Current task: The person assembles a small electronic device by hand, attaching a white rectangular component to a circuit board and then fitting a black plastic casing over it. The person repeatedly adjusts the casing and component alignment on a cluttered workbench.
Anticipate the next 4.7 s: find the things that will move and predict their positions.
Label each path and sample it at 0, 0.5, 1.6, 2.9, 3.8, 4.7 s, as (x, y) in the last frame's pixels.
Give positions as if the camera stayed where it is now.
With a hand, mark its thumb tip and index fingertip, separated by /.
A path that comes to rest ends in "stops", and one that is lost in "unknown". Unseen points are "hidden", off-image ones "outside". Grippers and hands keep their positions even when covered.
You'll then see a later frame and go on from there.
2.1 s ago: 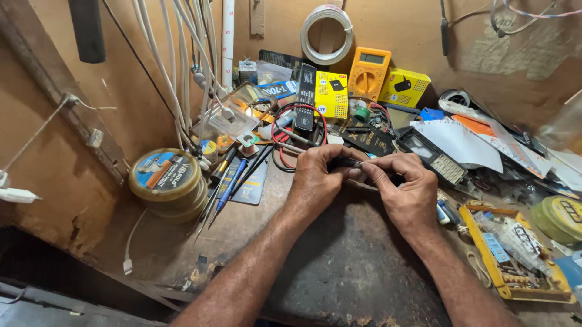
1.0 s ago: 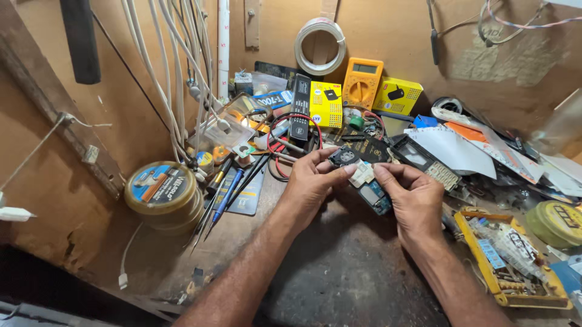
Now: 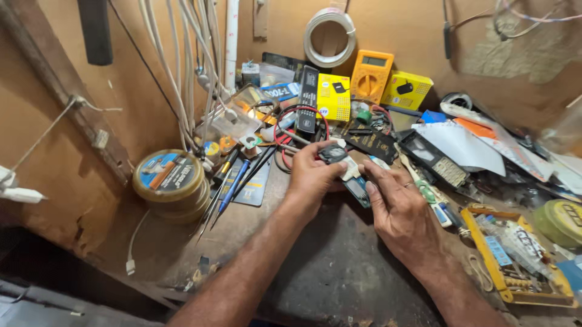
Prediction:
left hand: (344, 164)/(337, 144) (341, 166)/(342, 156) (327, 151)/(342, 159) (340, 159)/(347, 160) stops
right hand: (368, 186)/(365, 161) (372, 200)/(360, 173) (374, 206)/(358, 178) (362, 186)/(359, 173) (358, 184)/(361, 174) (363, 184)/(365, 177)

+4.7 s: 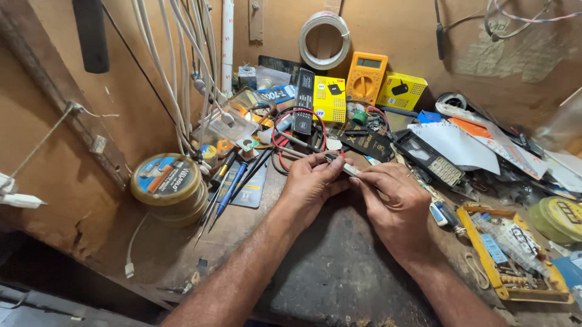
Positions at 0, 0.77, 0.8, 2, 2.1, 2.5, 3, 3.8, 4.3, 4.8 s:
left hand: (338, 159)/(342, 157) (341, 160)/(343, 154) (342, 160)/(343, 154) (338, 153)/(347, 141) (339, 152)/(347, 142) (333, 149)/(348, 149) (349, 163)/(355, 159) (355, 168)/(348, 155) stops
right hand: (360, 181)/(362, 174) (357, 183)/(354, 165) (358, 182)/(354, 164) (359, 182)/(353, 160) (356, 180)/(357, 158) (364, 184)/(374, 148) (356, 193)/(362, 155) (364, 177)/(363, 174) (368, 177)/(364, 171) (365, 180)/(360, 183)

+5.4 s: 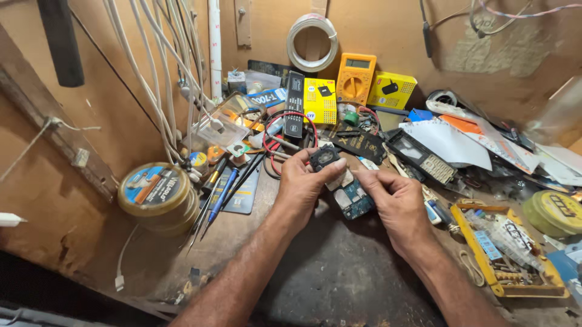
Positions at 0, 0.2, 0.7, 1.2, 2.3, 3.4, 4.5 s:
phone circuit board with black speaker housing: (341, 183) (340, 182) (338, 184) (345, 194) (359, 162) (351, 172) (343, 169)
left hand: (341, 163)/(335, 153) (338, 162)/(334, 153) (341, 162)/(332, 145) (350, 168)/(355, 164) (343, 158)/(337, 138) (336, 159)/(335, 145) (334, 158)/(334, 148)
right hand: (361, 175)/(350, 179) (372, 168)/(353, 175) (361, 175)/(353, 185) (369, 173)/(359, 166) (391, 168)/(386, 170) (351, 187)/(350, 164) (351, 182)/(351, 172)

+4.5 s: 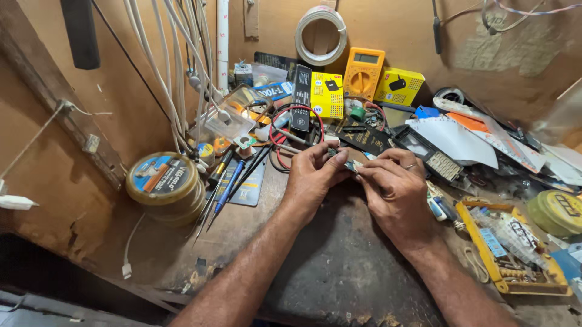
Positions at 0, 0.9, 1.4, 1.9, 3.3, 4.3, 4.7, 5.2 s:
phone circuit board with black speaker housing: (352, 165) (353, 168) (349, 168) (346, 168) (364, 175) (349, 176) (346, 177) (358, 172)
left hand: (343, 154)/(343, 144) (341, 154)/(343, 146) (347, 166)/(341, 156) (345, 169)/(341, 155) (359, 165)/(360, 167) (351, 154)/(343, 142) (348, 154)/(339, 143) (349, 147)/(347, 140)
right hand: (360, 179)/(360, 169) (365, 183)/(362, 174) (366, 183)/(358, 172) (364, 185)/(359, 174) (375, 169)/(372, 167) (361, 173)/(359, 166) (361, 173)/(358, 171) (370, 168)/(366, 171)

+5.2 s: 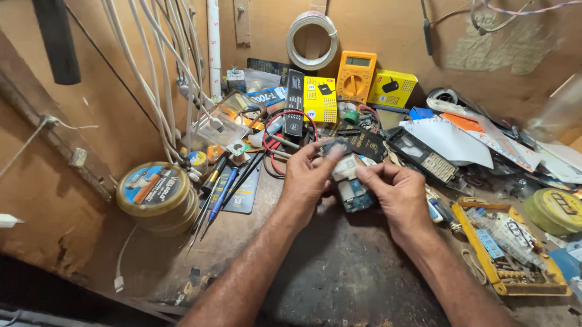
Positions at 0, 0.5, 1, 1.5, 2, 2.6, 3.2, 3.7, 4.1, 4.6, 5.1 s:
phone circuit board with black speaker housing: (349, 175) (354, 175) (345, 174) (341, 171) (340, 172) (340, 175) (339, 177) (341, 180) stops
left hand: (340, 151)/(338, 144) (328, 148)/(342, 139) (320, 147)/(329, 146) (321, 149)/(328, 141) (319, 151)/(326, 142) (319, 153)/(328, 143) (318, 151)/(329, 139) (338, 168)/(333, 146) (339, 169)/(334, 143) (350, 165)/(336, 146) (345, 165)/(333, 150)
right hand: (361, 171)/(358, 174) (366, 166)/(359, 166) (340, 193)/(344, 168) (343, 186)/(344, 169) (342, 185)/(339, 166) (341, 192)/(344, 172) (326, 198)/(341, 160) (354, 175)/(356, 166) (354, 178)/(353, 181) stops

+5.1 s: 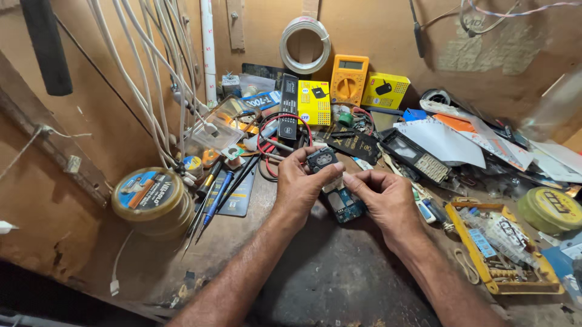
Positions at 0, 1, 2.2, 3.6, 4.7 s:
phone circuit board with black speaker housing: (336, 184) (342, 180) (356, 173) (405, 144) (382, 145)
left hand: (339, 166)/(327, 151) (338, 168)/(331, 146) (343, 169)/(330, 145) (370, 219)/(362, 211) (455, 170)/(476, 164)
right hand: (348, 179)/(346, 182) (352, 173)/(348, 176) (373, 163)/(352, 166) (408, 151)/(403, 140) (374, 166)/(390, 153)

